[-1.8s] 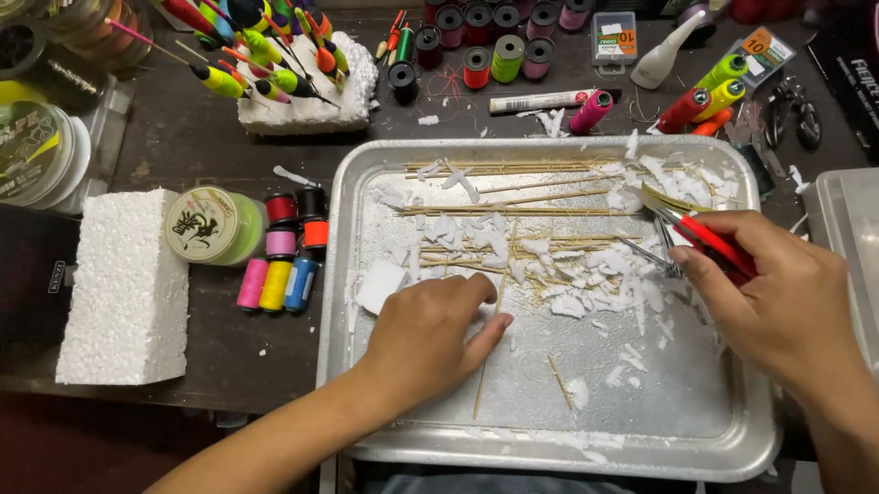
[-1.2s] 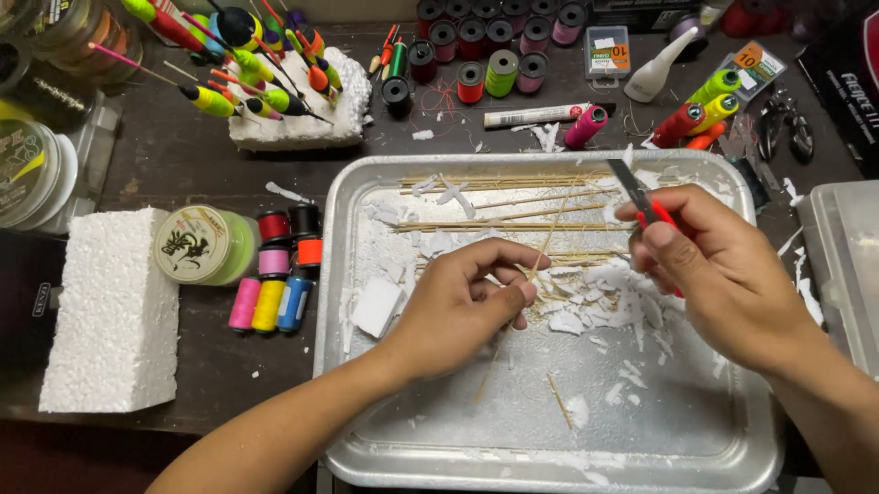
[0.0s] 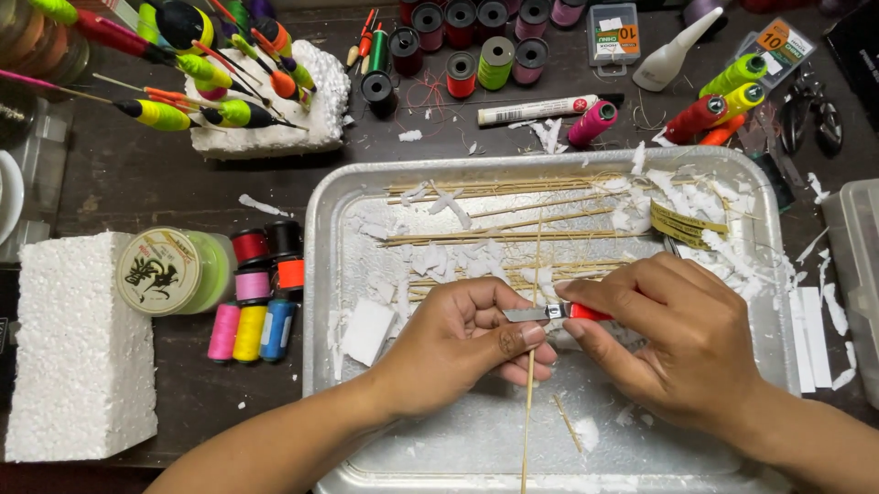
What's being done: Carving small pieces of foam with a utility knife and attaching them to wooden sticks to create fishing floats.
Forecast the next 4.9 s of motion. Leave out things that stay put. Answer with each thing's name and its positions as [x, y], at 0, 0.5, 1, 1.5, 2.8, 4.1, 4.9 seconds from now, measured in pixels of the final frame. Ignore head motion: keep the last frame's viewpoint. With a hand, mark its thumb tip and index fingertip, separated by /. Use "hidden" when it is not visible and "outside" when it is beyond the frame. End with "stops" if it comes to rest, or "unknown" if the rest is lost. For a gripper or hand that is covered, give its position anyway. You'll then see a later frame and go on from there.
red utility knife: [580, 312] [586, 302] [598, 283] [617, 257] [623, 250] [610, 275] [598, 299]
thin wooden stick: [532, 354] [533, 362] [534, 361] [535, 364] stops
left hand: [540, 329]/[535, 330] [543, 341]/[541, 345] [546, 349]/[548, 352] [547, 355]/[549, 361] [548, 367]/[545, 372] [545, 359]/[542, 368] [546, 359]/[548, 366]
right hand: [573, 318]/[566, 292] [581, 306]/[574, 286] [591, 290]/[589, 269] [609, 260]/[608, 245] [614, 251]/[620, 240] [602, 277]/[605, 266] [584, 302]/[591, 291]

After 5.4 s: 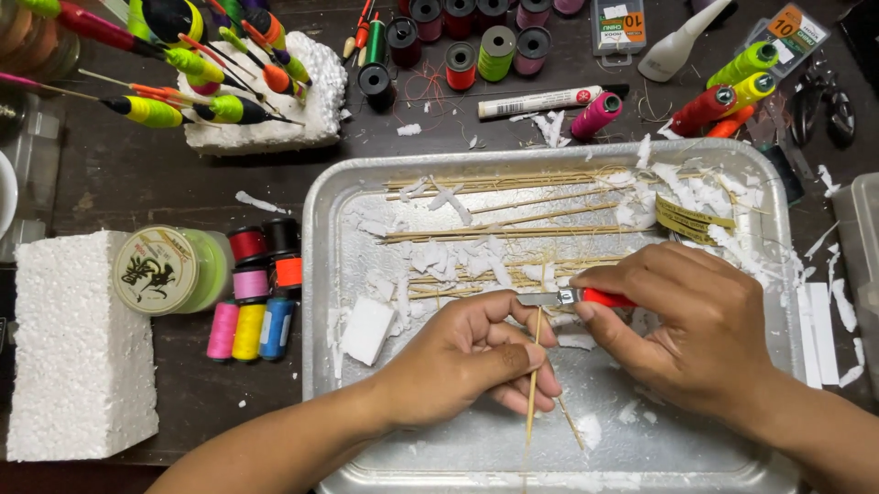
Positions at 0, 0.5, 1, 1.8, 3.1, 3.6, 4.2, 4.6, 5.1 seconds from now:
red utility knife: [592, 296] [597, 302] [623, 265] [608, 307] [609, 304] [614, 289] [599, 321] [608, 310] [638, 266]
thin wooden stick: [536, 362] [535, 365] [539, 372] [544, 375] [542, 376] [540, 376] [541, 375] [541, 376] [545, 381]
left hand: [545, 350]/[547, 349] [543, 344]/[546, 358] [548, 356]/[547, 374] [548, 364]/[553, 381] [546, 361]/[552, 381] [545, 362]/[548, 384] [545, 362]/[556, 381] [545, 361]/[552, 384] [548, 370]/[556, 394]
right hand: [584, 301]/[584, 288] [586, 304]/[585, 289] [615, 268]/[618, 257] [594, 311]/[598, 297] [596, 306]/[600, 296] [607, 291]/[606, 282] [592, 322]/[593, 305] [599, 313]/[599, 299] [627, 267]/[630, 260]

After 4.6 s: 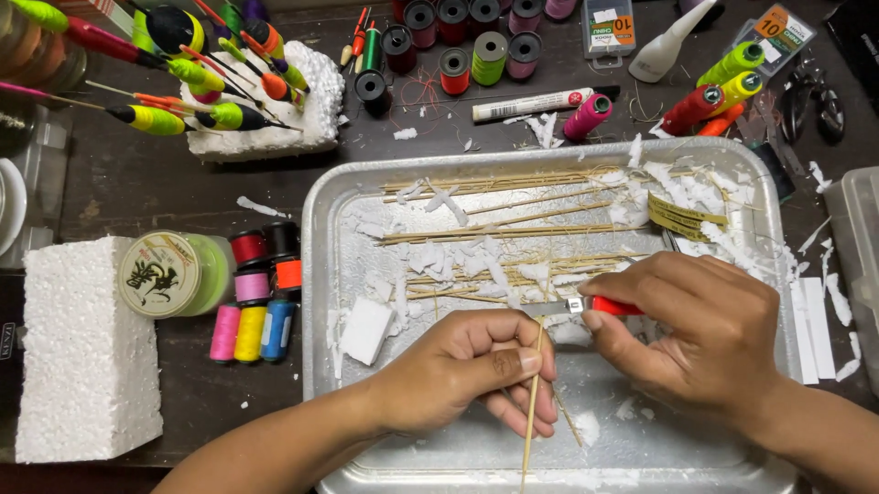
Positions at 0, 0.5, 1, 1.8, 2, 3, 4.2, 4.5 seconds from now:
red utility knife: [600, 305] [629, 260] [604, 297] [623, 267] [607, 294] [630, 346] [631, 317] [629, 317]
thin wooden stick: [536, 370] [539, 376] [539, 377] [538, 379] [538, 375] [545, 338] [547, 324] [548, 325]
left hand: [539, 356]/[547, 379] [542, 365]/[551, 388] [543, 370]/[550, 392] [542, 369]/[549, 392] [542, 364]/[551, 384] [528, 330]/[517, 320] [465, 269]/[485, 262] [467, 269]/[484, 260]
right hand: [591, 307]/[592, 294] [618, 262]/[622, 256] [593, 302]/[593, 289] [612, 271]/[613, 259] [597, 304]/[595, 289] [568, 375]/[562, 347] [578, 346]/[578, 347] [574, 350]/[574, 351]

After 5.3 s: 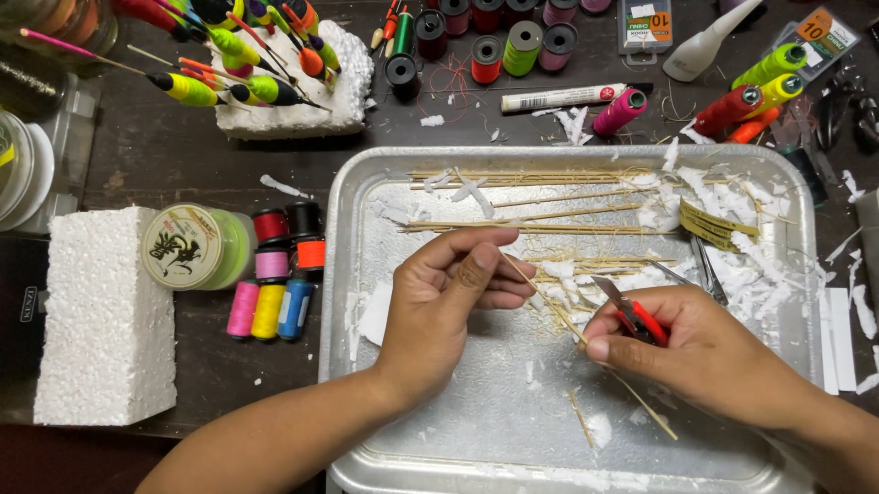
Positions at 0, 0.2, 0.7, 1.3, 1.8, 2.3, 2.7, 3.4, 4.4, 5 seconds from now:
red utility knife: [641, 320] [640, 316] [640, 280] [662, 285] [704, 258] [647, 286] [628, 311] [636, 308] [630, 321] [625, 325]
thin wooden stick: [584, 340] [583, 337] [561, 350] [561, 372] [558, 367] [554, 353] [551, 348] [554, 351] [549, 354] [545, 352]
left hand: [496, 255]/[517, 238] [545, 302]/[562, 279] [556, 322]/[556, 318] [578, 368]/[576, 360] [570, 364]/[581, 347] [570, 358]/[558, 354] [570, 352]/[559, 351] [573, 362]/[552, 357] [571, 359]/[549, 361] [565, 351]/[547, 353]
right hand: [588, 346]/[591, 359] [587, 342]/[583, 352] [642, 280]/[600, 276] [603, 311]/[591, 296] [720, 253]/[688, 245] [619, 275]/[612, 277] [600, 307]/[596, 309] [608, 301]/[601, 302] [596, 314]/[595, 322] [591, 318]/[594, 325]

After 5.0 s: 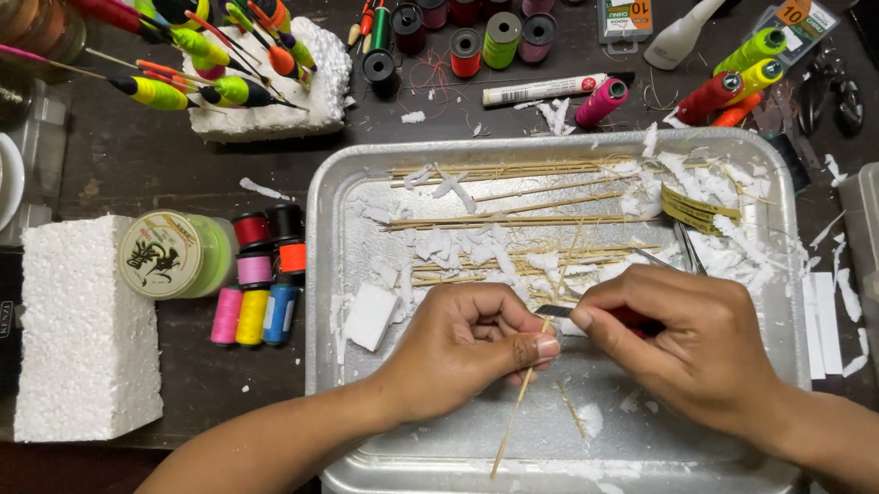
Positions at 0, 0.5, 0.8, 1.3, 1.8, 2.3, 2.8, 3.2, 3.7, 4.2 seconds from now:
red utility knife: [615, 318] [628, 299] [621, 313] [621, 314] [633, 295] [621, 318] [634, 296] [620, 318] [636, 294] [630, 303]
left hand: [556, 347]/[538, 350] [558, 350]/[546, 356] [558, 351]/[544, 354] [558, 346]/[549, 351] [556, 345]/[551, 349] [556, 342]/[553, 349] [555, 340]/[557, 347] [553, 338]/[557, 347] [553, 342]/[562, 352] [554, 341]/[561, 354]
right hand: [582, 312]/[584, 319] [599, 290]/[598, 299] [589, 307]/[592, 318] [588, 309]/[587, 318] [602, 284]/[604, 291] [587, 312]/[590, 318] [603, 288]/[606, 295] [589, 311]/[593, 318] [606, 285]/[608, 292] [601, 295]/[601, 305]

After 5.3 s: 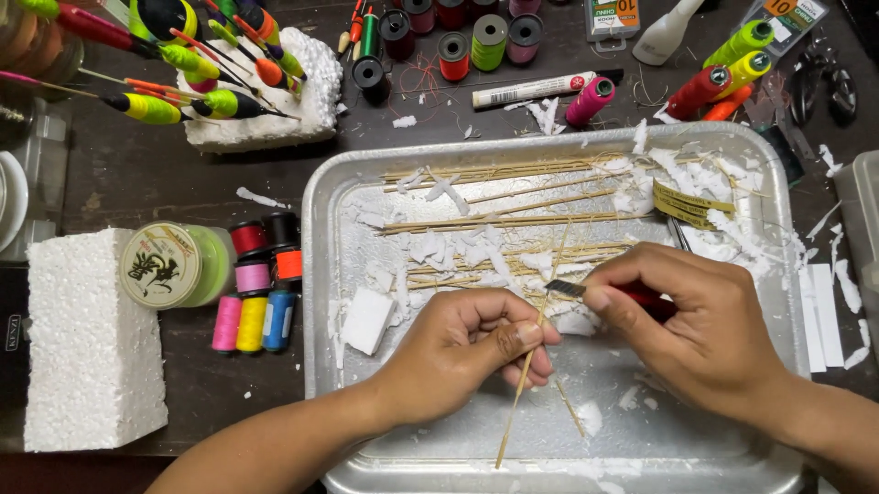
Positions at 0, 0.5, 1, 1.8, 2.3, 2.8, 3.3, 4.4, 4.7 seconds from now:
red utility knife: [625, 296] [605, 295] [587, 325] [579, 325] [580, 329] [574, 326] [580, 329] stops
thin wooden stick: [534, 340] [530, 338] [536, 348] [532, 356] stops
left hand: [540, 329]/[554, 342] [536, 317]/[554, 332] [545, 339]/[553, 339] [549, 344]/[554, 346] [546, 346]/[553, 348] [543, 344]/[546, 350] [547, 347]/[539, 347] [547, 349]/[515, 361] [548, 352]/[521, 355]
right hand: [594, 292]/[590, 299] [612, 302]/[563, 264] [573, 331]/[551, 307] [573, 332]/[552, 313] [572, 333]/[552, 322] [571, 330]/[557, 317] [567, 333]/[549, 319] [571, 336]/[554, 323] [569, 339]/[553, 331]

